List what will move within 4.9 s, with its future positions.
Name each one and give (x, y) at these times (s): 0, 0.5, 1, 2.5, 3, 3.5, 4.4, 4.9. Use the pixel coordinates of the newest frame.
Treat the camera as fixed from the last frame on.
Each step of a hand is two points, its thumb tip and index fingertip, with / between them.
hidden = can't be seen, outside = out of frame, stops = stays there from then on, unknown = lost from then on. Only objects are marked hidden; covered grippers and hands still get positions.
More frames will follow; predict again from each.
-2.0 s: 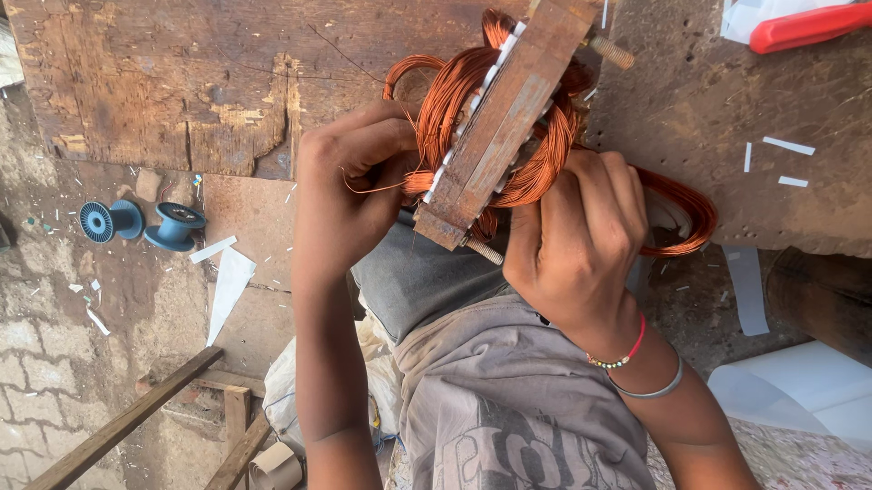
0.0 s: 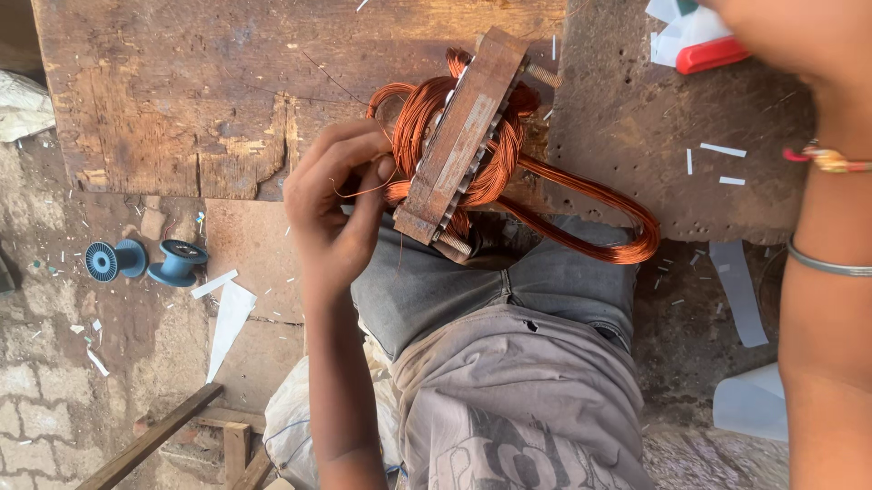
metal stator core with copper windings: (461, 139) (473, 148) (473, 148) (497, 143) (498, 145) (485, 136) (473, 144) (470, 163)
long loop of copper wire: (586, 215) (586, 215) (586, 215) hidden hidden (645, 224) (594, 234) (548, 278)
left hand: (389, 157)/(386, 141) (515, 332)/(511, 310) (519, 334)/(518, 314) (409, 133)/(451, 94) (420, 130)/(450, 101) (426, 132)/(453, 102) (493, 183)/(367, 159) (504, 192)/(356, 151)

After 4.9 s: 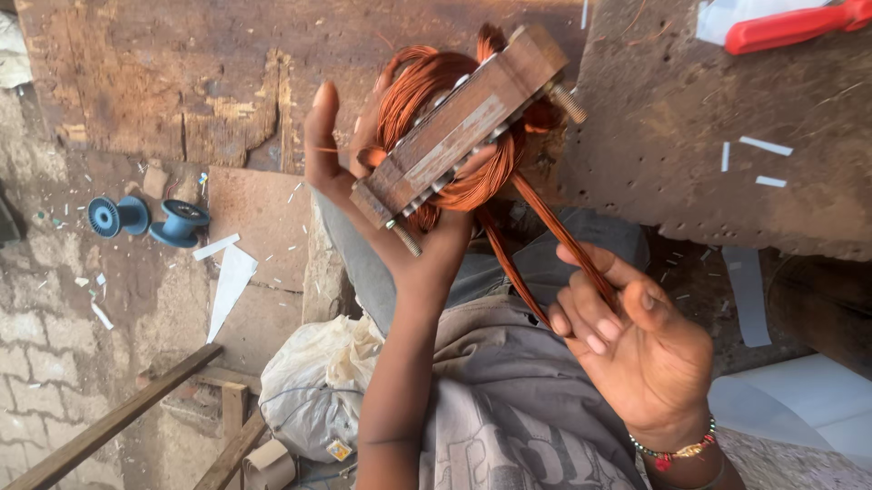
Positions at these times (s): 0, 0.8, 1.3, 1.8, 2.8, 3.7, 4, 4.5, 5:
long loop of copper wire: (545, 259) (553, 265) (555, 269) (560, 259) (576, 252) (609, 254) (599, 214) (629, 176) (553, 191)
left hand: (495, 160)/(327, 109) (484, 147)/(310, 121) (487, 153)/(349, 104) (466, 149)/(332, 96) (466, 159)/(356, 99) (578, 317)/(545, 281) (551, 249)/(528, 234) (517, 220)/(524, 200) (501, 201)/(491, 178)
right hand: (653, 292)/(569, 253) (653, 316)/(599, 296) (658, 313)/(605, 299) (589, 339)/(586, 317) (653, 326)/(643, 309) (644, 297)/(632, 259) (639, 183)/(637, 170) (682, 119)/(679, 108) (564, 168)/(576, 135)

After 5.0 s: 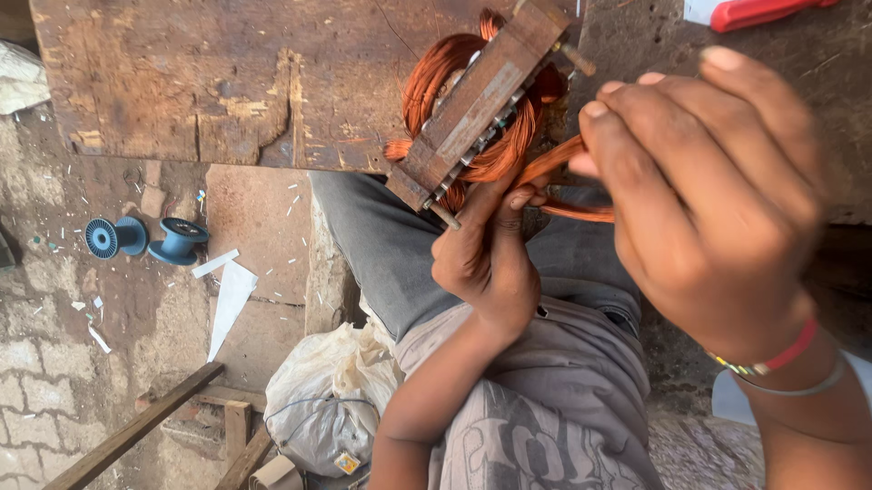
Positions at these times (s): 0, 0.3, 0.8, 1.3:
metal stator core with copper windings: (477, 105) (477, 105) (499, 135) (495, 131)
long loop of copper wire: (565, 177) (568, 192) (575, 194) (716, 121)
left hand: (516, 190)/(507, 167) (507, 253)/(490, 236) (496, 238)/(448, 202) (488, 140)/(493, 127)
right hand: (582, 146)/(593, 116) (588, 118)/(585, 119) (620, 121)/(594, 103) (560, 104)/(555, 78)

